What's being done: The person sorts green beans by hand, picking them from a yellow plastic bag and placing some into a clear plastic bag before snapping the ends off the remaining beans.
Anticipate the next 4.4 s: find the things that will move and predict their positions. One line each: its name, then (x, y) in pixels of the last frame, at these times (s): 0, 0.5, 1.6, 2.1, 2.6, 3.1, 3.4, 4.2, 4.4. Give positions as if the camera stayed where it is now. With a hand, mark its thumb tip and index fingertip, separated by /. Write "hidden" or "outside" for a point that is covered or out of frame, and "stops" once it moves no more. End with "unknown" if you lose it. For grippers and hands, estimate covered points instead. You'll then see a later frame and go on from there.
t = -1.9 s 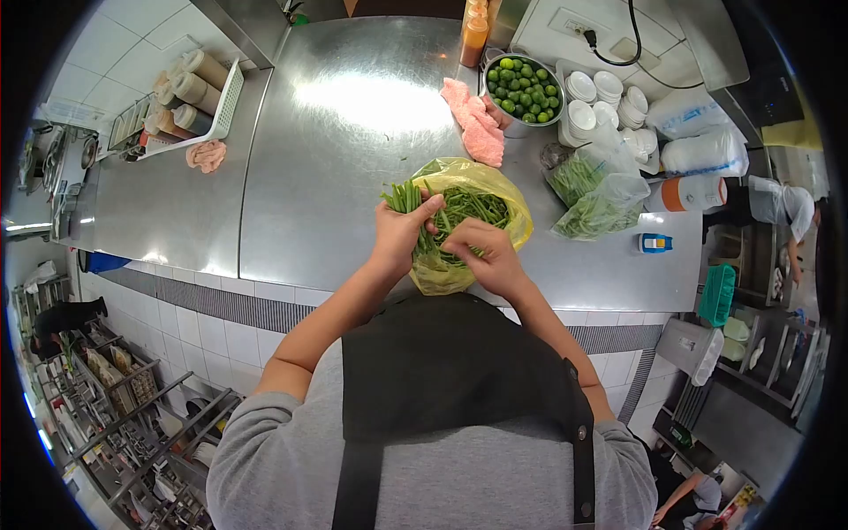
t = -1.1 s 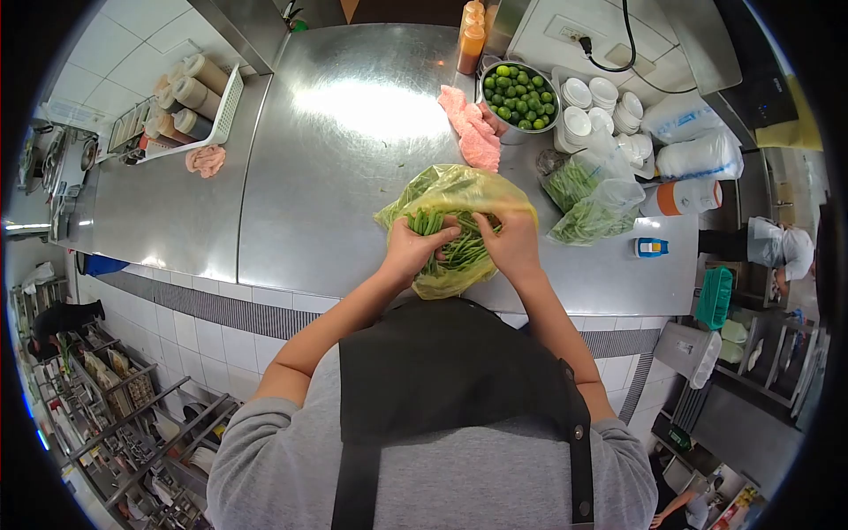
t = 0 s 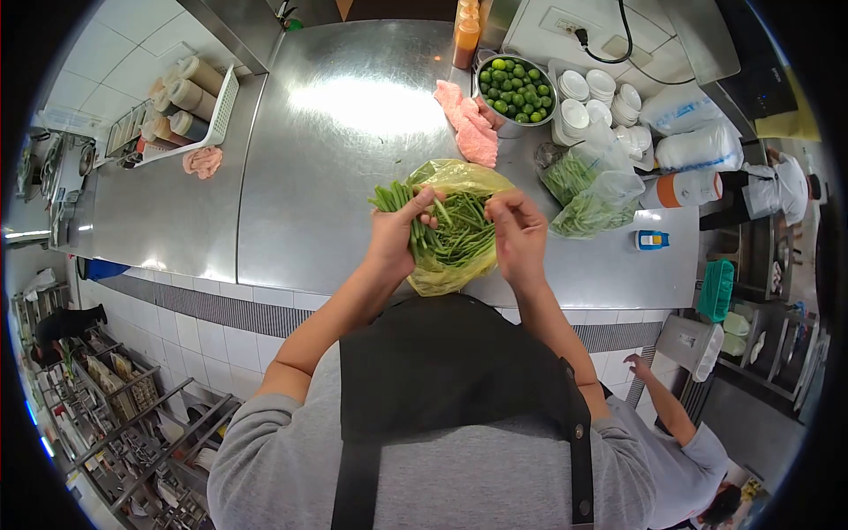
thick bunch of green beans: (403, 209) (415, 228) (427, 231) (408, 216) (403, 214) (416, 229) (425, 231) (423, 229) (419, 224)
left hand: (428, 188)/(430, 191) (435, 210)/(435, 203) (456, 230)/(453, 227) (429, 200)/(432, 199) (424, 199)/(423, 196) (433, 211)/(433, 212) (456, 227)/(450, 216) (453, 234)/(449, 225) (447, 218)/(441, 215)
right hand: (479, 213)/(482, 213) (467, 246)/(462, 241) (460, 222)/(461, 224) (460, 228)/(450, 237) (462, 229)/(463, 226) (456, 256)/(453, 249) (473, 215)/(471, 211) (461, 222)/(461, 216) (466, 220)/(468, 215)

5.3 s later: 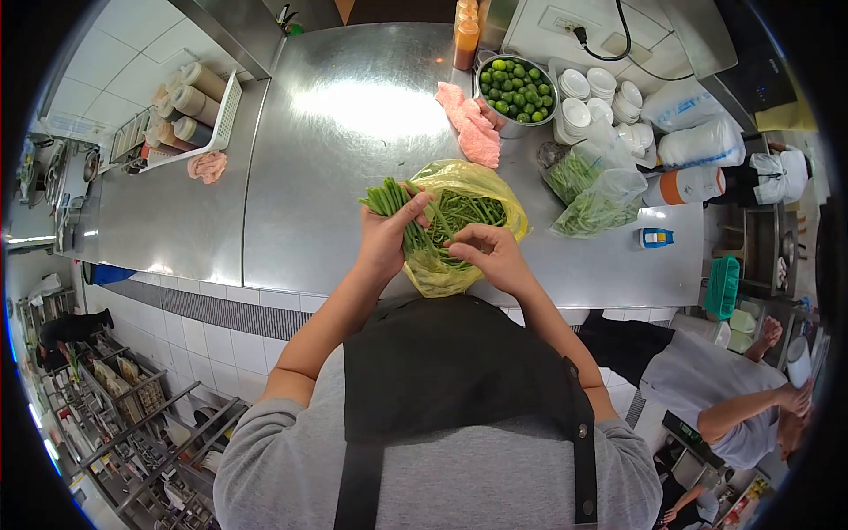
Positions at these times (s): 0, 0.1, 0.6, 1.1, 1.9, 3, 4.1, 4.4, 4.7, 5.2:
thick bunch of green beans: (399, 212) (397, 212) (403, 222) (427, 238) (411, 220) (436, 257) (453, 239) (454, 231) (463, 236) (384, 192)
clear plastic bag: hidden hidden hidden hidden hidden hidden hidden (752, 153) (814, 202) (464, 206)
left hand: (423, 196)/(420, 190) (420, 195)/(416, 191) (419, 201)/(422, 201) (458, 233)/(449, 216) (433, 207)/(430, 205) (460, 255)/(461, 249) (479, 245)/(468, 239) (484, 238)/(471, 234) (494, 250)/(482, 241) (419, 186)/(410, 168)
right hand: (454, 249)/(450, 248) (458, 245)/(454, 245) (476, 248)/(469, 238) (466, 231)/(467, 225) (460, 245)/(463, 246) (463, 234)/(456, 247) (744, 149)/(752, 146) (764, 143)/(765, 141) unknown

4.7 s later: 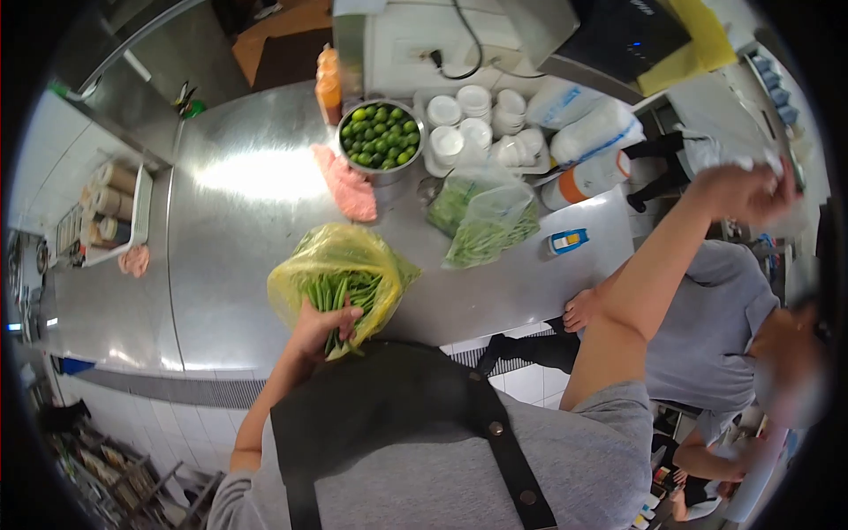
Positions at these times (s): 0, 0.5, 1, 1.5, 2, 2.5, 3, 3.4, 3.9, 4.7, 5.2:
thick bunch of green beans: (327, 305) (245, 283) (334, 297) (384, 270) (379, 262) (371, 255) (375, 272) (368, 252) (361, 261) (352, 260) (341, 258)
clear plastic bag: (735, 154) (328, 274) (321, 263) (329, 272) (335, 264) (327, 284) (323, 293) (325, 301) (326, 291) (331, 286) (323, 274)
left hand: (358, 312)/(347, 305) (267, 275)/(261, 257) (344, 321)/(287, 243) (315, 271)/(309, 229) (320, 241)/(321, 239) (314, 253)/(300, 260) (309, 290)/(320, 263) (321, 301)/(331, 264) (312, 287)/(322, 245) (315, 287)/(324, 271) (327, 281)/(332, 246)
right hand: (776, 165)/(777, 164) (335, 310)/(322, 303) (318, 287)/(310, 278) (393, 231)/(392, 244) (375, 232)/(374, 240) (345, 269)/(353, 260) (341, 283)/(351, 279) (354, 221)/(358, 224) (330, 259)/(337, 254) (334, 263)/(342, 253) (327, 262)/(331, 247)

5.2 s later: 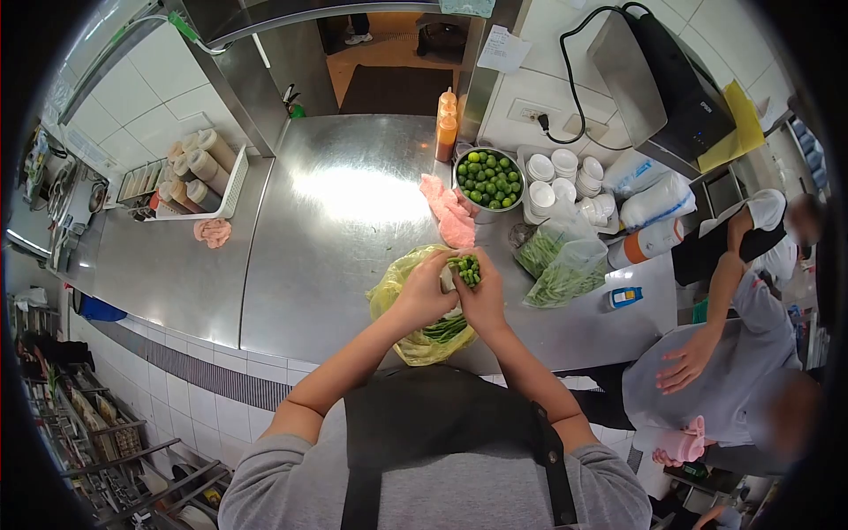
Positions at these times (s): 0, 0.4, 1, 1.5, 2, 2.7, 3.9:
yellow plastic bag of green beans: (424, 307) (424, 307) (424, 307) (424, 307) (438, 303) (445, 296) (452, 297)
thick bunch of green beans: (466, 270) (478, 265) (489, 260) (497, 256) stops
clear plastic bag: (448, 281) (481, 269) (492, 267) (512, 257) (504, 260) stops
left hand: (449, 288)/(459, 259) (464, 294)/(485, 265) (508, 315)/(546, 281) (459, 251)/(454, 208) (403, 316)/(401, 292) (407, 285)/(402, 278) (410, 302)/(423, 287)
right hand: (455, 271)/(461, 258) (456, 296)/(451, 280) (476, 296)/(469, 285) (496, 267)/(482, 256) (501, 300)/(494, 293) (461, 294)/(475, 262) (480, 332)/(469, 310)

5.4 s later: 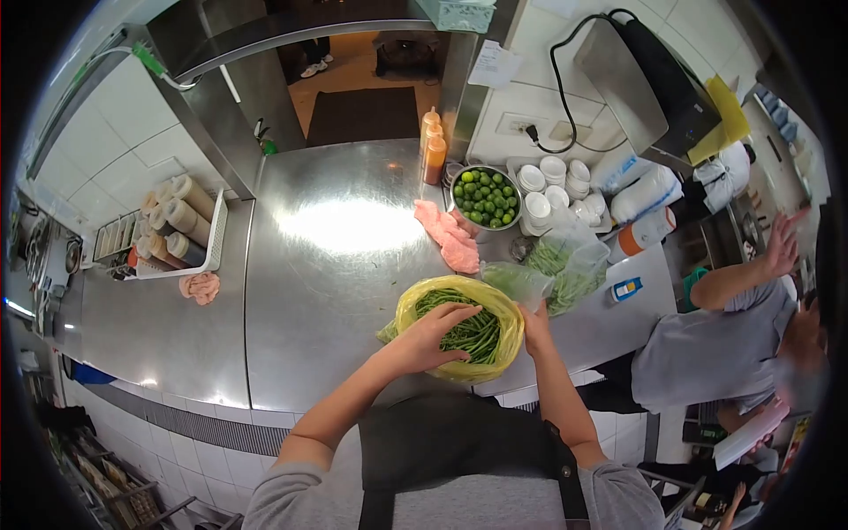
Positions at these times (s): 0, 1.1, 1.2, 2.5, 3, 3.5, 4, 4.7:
small bunch of green beans: hidden hidden hidden (460, 326) (433, 305) (401, 287) (417, 305) (429, 324)
left hand: (467, 357)/(481, 307) (431, 329)/(430, 285) (438, 329)/(434, 278) (459, 339)/(455, 335) (436, 300)/(436, 302) (400, 281)/(397, 287) (419, 299)/(427, 298) (465, 335)/(460, 325)
right hand: (515, 302)/(526, 291) (475, 326)/(471, 300) (475, 311)/(473, 290) (471, 322)/(471, 317) (461, 333)/(464, 336) (477, 317)/(476, 325) (485, 342)/(480, 335) (461, 321)/(464, 319)

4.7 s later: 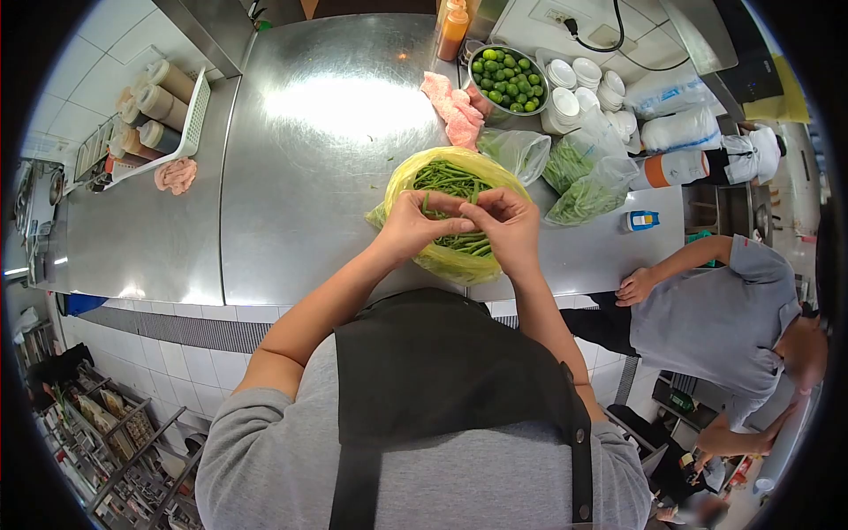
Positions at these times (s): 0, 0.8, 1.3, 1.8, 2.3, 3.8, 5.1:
small bunch of green beans: (428, 205) (424, 201) (442, 216) (426, 192) (407, 164) (404, 197) (387, 173)
left hand: (470, 223)/(465, 211) (460, 202)/(462, 204) (460, 216)/(459, 214) (419, 216)/(420, 214) (424, 156)/(433, 150) (436, 202)/(434, 196) (405, 150)/(411, 149)
right hand: (467, 207)/(471, 204) (464, 212)/(460, 190) (472, 198)/(473, 195) (461, 206)/(467, 208) (446, 222)/(452, 218) (473, 221)/(476, 214) (447, 227)/(448, 211)

